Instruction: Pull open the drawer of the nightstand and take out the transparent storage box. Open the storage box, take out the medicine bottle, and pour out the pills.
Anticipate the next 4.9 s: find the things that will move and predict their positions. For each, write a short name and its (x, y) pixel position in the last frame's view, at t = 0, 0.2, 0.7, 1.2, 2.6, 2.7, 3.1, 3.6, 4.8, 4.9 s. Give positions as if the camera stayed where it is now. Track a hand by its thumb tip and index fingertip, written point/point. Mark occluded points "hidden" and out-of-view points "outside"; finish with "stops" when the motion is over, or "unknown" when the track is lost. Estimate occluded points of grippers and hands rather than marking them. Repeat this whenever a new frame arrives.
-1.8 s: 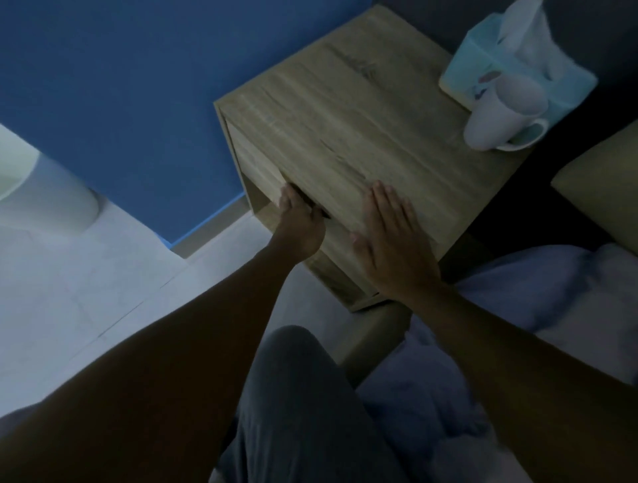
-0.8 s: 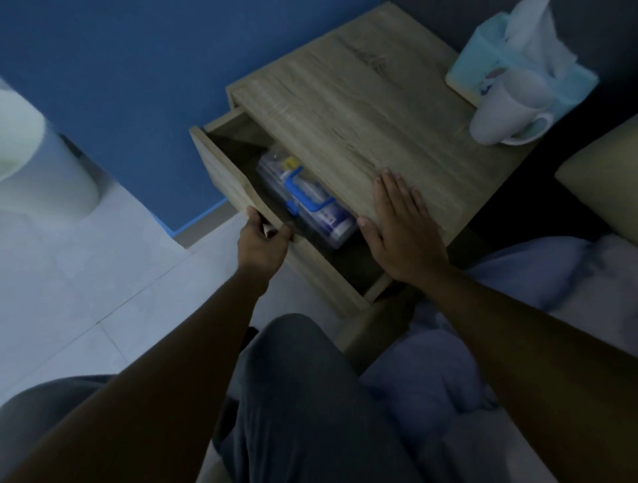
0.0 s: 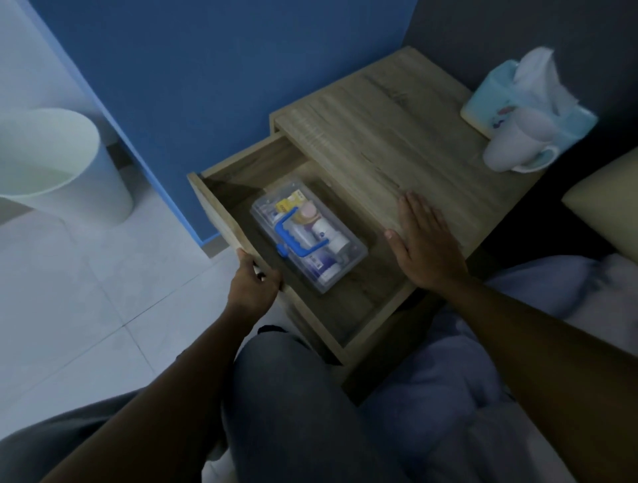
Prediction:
wooden nightstand drawer: (294, 254) (314, 250) stops
transparent storage box with blue handle: (308, 235) (308, 235) (308, 232) (308, 234) (347, 105) (344, 103) (345, 90) (340, 96) (346, 105) (345, 104)
left hand: (280, 269)/(260, 251) (284, 258)/(236, 206) (281, 208)/(267, 177) (285, 200)/(270, 194) (311, 51)/(289, 55) (305, 54)/(281, 52) (309, 98)/(312, 107) (308, 122)/(310, 117) (312, 140)/(318, 90) (313, 138)/(318, 88)
right hand: (392, 230)/(405, 197) (391, 231)/(404, 199) (323, 251)/(347, 218) (322, 251)/(358, 234) (392, 92)/(398, 95) (389, 91)/(401, 89) (361, 123)/(404, 77) (349, 138)/(397, 84) (436, 90)/(470, 54) (431, 96)/(463, 62)

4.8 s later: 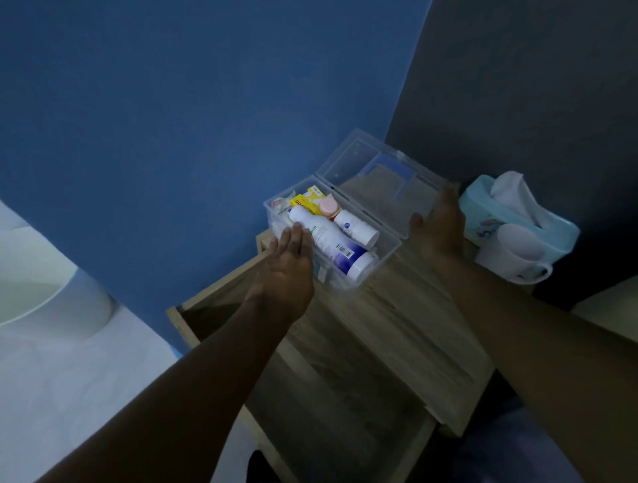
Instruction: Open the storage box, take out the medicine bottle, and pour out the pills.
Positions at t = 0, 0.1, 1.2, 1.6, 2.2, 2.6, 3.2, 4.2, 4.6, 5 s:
small clear pill jar: (328, 209) (328, 209) (335, 221) (394, 222) (458, 275) (443, 288) (416, 297) (421, 317) (424, 323) (424, 324)
pink round jar cap: (328, 204) (328, 204) (335, 215) (403, 213) (465, 264) (448, 280) (466, 265) (452, 344) (455, 349) (455, 349)
left hand: (300, 271)/(304, 222) (300, 269)/(304, 221) (301, 268)/(303, 219) (376, 221)/(403, 223) (434, 264)/(466, 269) (421, 278)/(452, 282) (401, 299)/(416, 280) (431, 320)/(420, 291) (434, 335)/(422, 295) (408, 358)/(395, 315)
right hand: (420, 215)/(447, 183) (415, 220)/(442, 189) (334, 225)/(327, 204) (403, 222)/(397, 193) (476, 297)/(457, 231) (453, 313)/(433, 245) (473, 277)/(449, 241) (447, 355)/(476, 313) (452, 370)/(481, 319) (495, 345)/(513, 303)

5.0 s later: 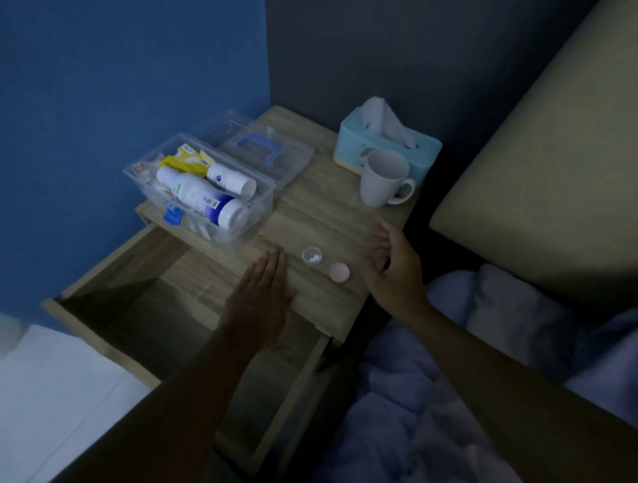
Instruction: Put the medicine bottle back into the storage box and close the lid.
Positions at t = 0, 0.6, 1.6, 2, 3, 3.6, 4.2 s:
white mug: (384, 178) (378, 176) (339, 201) (335, 214) (322, 218) stops
left hand: (293, 288)/(282, 254) (296, 291)/(284, 250) (297, 294)/(284, 253) (297, 295)/(283, 253) (241, 284)/(243, 258) (193, 236)/(156, 191) (194, 241)/(156, 192)
right hand: (367, 258)/(376, 218) (361, 177)/(399, 152) (326, 215)/(350, 185) (323, 228)/(344, 190) (292, 183)/(306, 154) (272, 154)/(283, 160) (227, 162)/(243, 139)

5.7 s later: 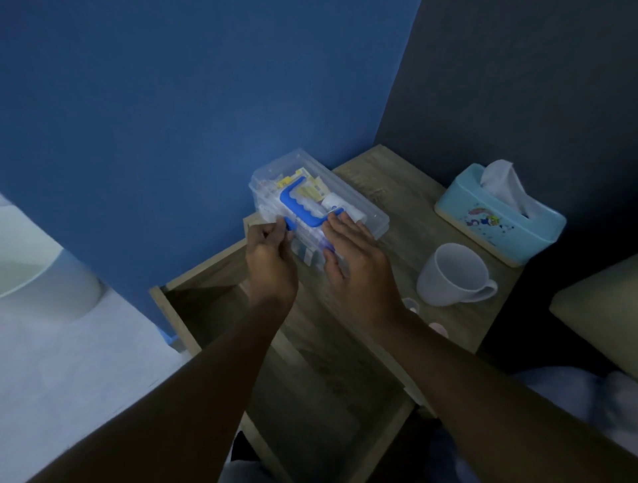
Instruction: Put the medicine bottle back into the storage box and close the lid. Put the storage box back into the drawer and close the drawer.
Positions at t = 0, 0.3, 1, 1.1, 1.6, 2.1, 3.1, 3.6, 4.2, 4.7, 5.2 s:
wooden nightstand drawer: (299, 359) (299, 359) (299, 359) (299, 359) (299, 359) (299, 359) (299, 359) (299, 359) (273, 357) (304, 328) (316, 315)
transparent storage box with blue handle: (317, 207) (318, 209) (315, 212) (315, 212) (286, 265) (274, 364) (287, 359) (287, 373) (287, 373) (287, 373) hidden
left hand: (283, 230)/(282, 221) (297, 256)/(283, 218) (276, 172)/(256, 170) (279, 173)/(259, 173) (242, 216)/(222, 214) (236, 316)/(223, 302) (254, 329)/(241, 296) (232, 380)/(176, 330) (249, 360)/(225, 328) (295, 319)/(268, 293) (319, 302)/(298, 277)
right hand: (328, 249)/(328, 221) (328, 250)/(328, 222) (357, 220)/(383, 210) (358, 219)/(371, 221) (361, 266)/(363, 265) (343, 363)/(346, 354) (340, 371)/(349, 353) (379, 372)/(375, 329) (383, 373)/(369, 336) (371, 374)/(368, 329) (384, 380)/(369, 329)

